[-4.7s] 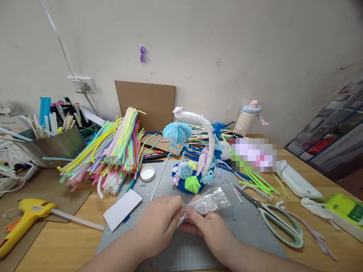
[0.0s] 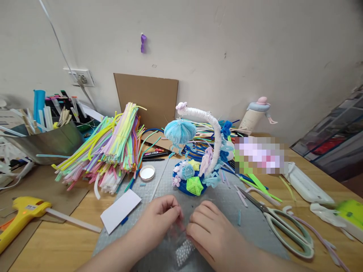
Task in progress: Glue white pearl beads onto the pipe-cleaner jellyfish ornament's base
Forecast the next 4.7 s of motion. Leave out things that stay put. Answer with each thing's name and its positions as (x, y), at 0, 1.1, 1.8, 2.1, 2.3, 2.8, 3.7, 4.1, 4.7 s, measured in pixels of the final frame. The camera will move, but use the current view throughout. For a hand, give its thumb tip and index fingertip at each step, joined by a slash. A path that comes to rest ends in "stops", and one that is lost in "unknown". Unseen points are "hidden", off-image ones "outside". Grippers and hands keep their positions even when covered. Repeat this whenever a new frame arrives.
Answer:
clear plastic bag of white pearl beads: (181, 246) (178, 233) (178, 230) (176, 229) (159, 234) (110, 265) outside outside (153, 252)
small round white jar lid: (147, 173) (147, 173) (147, 173) (147, 173) (147, 173) (147, 173) (143, 175) (173, 207) (194, 220)
left hand: (184, 210)/(182, 216) (200, 250)/(187, 258) (196, 239)/(186, 248) (178, 213)/(171, 229) (157, 202)/(150, 218) (86, 243)/(82, 254) (106, 264)/(98, 260) (117, 246)/(110, 251) (146, 228)/(139, 238)
right hand: (190, 232)/(190, 239) (192, 239)/(183, 241) (187, 233)/(179, 235) (189, 227)/(188, 230) (196, 217)/(194, 215) (147, 178)/(147, 181) (144, 183)/(144, 179) (184, 222)/(176, 222) (212, 239)/(201, 232)

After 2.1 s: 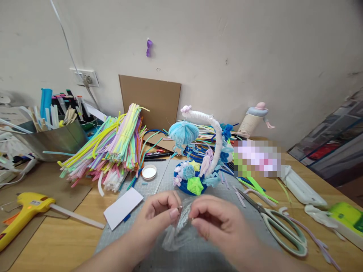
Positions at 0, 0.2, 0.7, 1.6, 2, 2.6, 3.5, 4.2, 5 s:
clear plastic bag of white pearl beads: (180, 223) (166, 226) (124, 250) (135, 267) (141, 259) (161, 242) (151, 229) (161, 230) (169, 236)
small round white jar lid: (149, 173) (149, 173) (149, 173) (145, 174) (175, 205) (195, 217) stops
left hand: (182, 208)/(175, 223) (163, 197)/(156, 212) (104, 229)/(97, 241) (121, 248)/(110, 248) (130, 233)/(121, 240) (154, 220)/(146, 230) (149, 202)/(141, 214) (154, 212)/(145, 223) (165, 234)/(154, 240)
right hand: (192, 222)/(190, 225) (200, 210)/(197, 210) (150, 177)/(151, 180) (146, 182)/(147, 178) (185, 220)/(178, 220) (213, 233)/(203, 227) (219, 264)/outside (202, 217)/(197, 222) (169, 248)/(165, 266)

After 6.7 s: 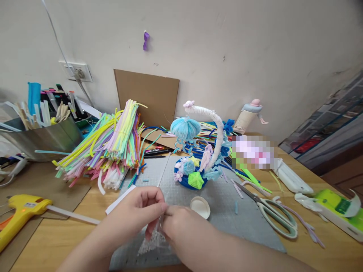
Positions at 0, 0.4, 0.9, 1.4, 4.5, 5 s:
clear plastic bag of white pearl beads: (154, 236) (163, 221) (162, 224) (162, 225) hidden hidden
left hand: (171, 207)/(161, 215) (166, 199)/(156, 209) stops
right hand: (158, 237)/(159, 240) (201, 199)/(196, 206) (203, 202)/(194, 208) (208, 200)/(200, 205) (193, 228)/(190, 224) (215, 200)/(211, 203)

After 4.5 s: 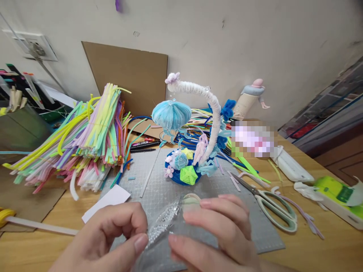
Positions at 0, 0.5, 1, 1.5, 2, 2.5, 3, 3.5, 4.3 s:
clear plastic bag of white pearl beads: hidden hidden (154, 224) (153, 225) (154, 224) (152, 225) (148, 227) (146, 224) (170, 203)
right hand: (176, 250)/(173, 246) (208, 203)/(204, 207) (202, 202)/(201, 207) (192, 211)/(189, 220) (189, 212)/(190, 218) (198, 225)/(195, 237) (172, 223)/(165, 235) (183, 218)/(172, 196) (191, 184)/(189, 190)

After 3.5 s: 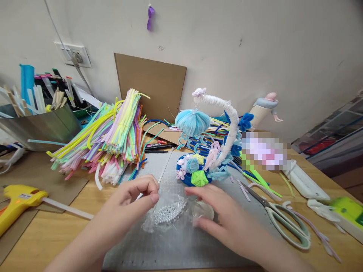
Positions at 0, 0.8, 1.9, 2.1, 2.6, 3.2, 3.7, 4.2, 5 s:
clear plastic bag of white pearl beads: (169, 214) (186, 198) (183, 199) (184, 207) (183, 214) (182, 210) (178, 209) (177, 203) (175, 205)
left hand: (158, 194)/(148, 206) (173, 193)/(171, 175) (177, 191)/(175, 196) (178, 192)/(176, 195) (171, 213)/(169, 216) (168, 183)/(162, 189) (166, 182)/(164, 181) (160, 186)/(165, 183) (165, 179)/(162, 170)
right hand: (197, 215)/(187, 194) (208, 184)/(205, 190) (208, 192)/(204, 173) (216, 204)/(212, 185) (218, 182)/(205, 188) (212, 183)/(200, 189) (200, 192)/(194, 187) (204, 193)/(201, 196) (199, 194)/(211, 205)

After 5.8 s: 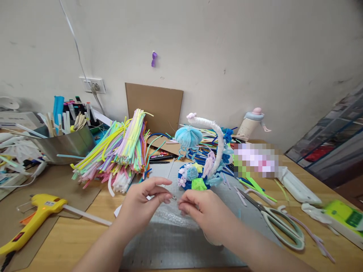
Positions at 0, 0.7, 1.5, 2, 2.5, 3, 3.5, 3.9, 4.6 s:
clear plastic bag of white pearl beads: (171, 212) (177, 232) (161, 151) stops
small round white jar lid: (215, 233) (215, 233) (215, 233) (209, 227) (208, 220) (206, 214) (200, 213) (193, 209) (192, 207)
left hand: (170, 193)/(169, 183) (159, 217)/(167, 225) (155, 142)/(137, 130) (167, 203)/(173, 196) (175, 202)/(175, 190) (157, 210)/(156, 195) (143, 203)/(144, 191) (179, 219)/(180, 203) (182, 185)/(178, 172)
right hand: (182, 205)/(182, 213) (200, 225)/(191, 228) (224, 227)/(215, 207) (218, 248)/(205, 218) (218, 239)/(203, 211) (213, 231)/(201, 204) (206, 232)/(196, 203) (202, 226)/(193, 195) (217, 186)/(213, 181)

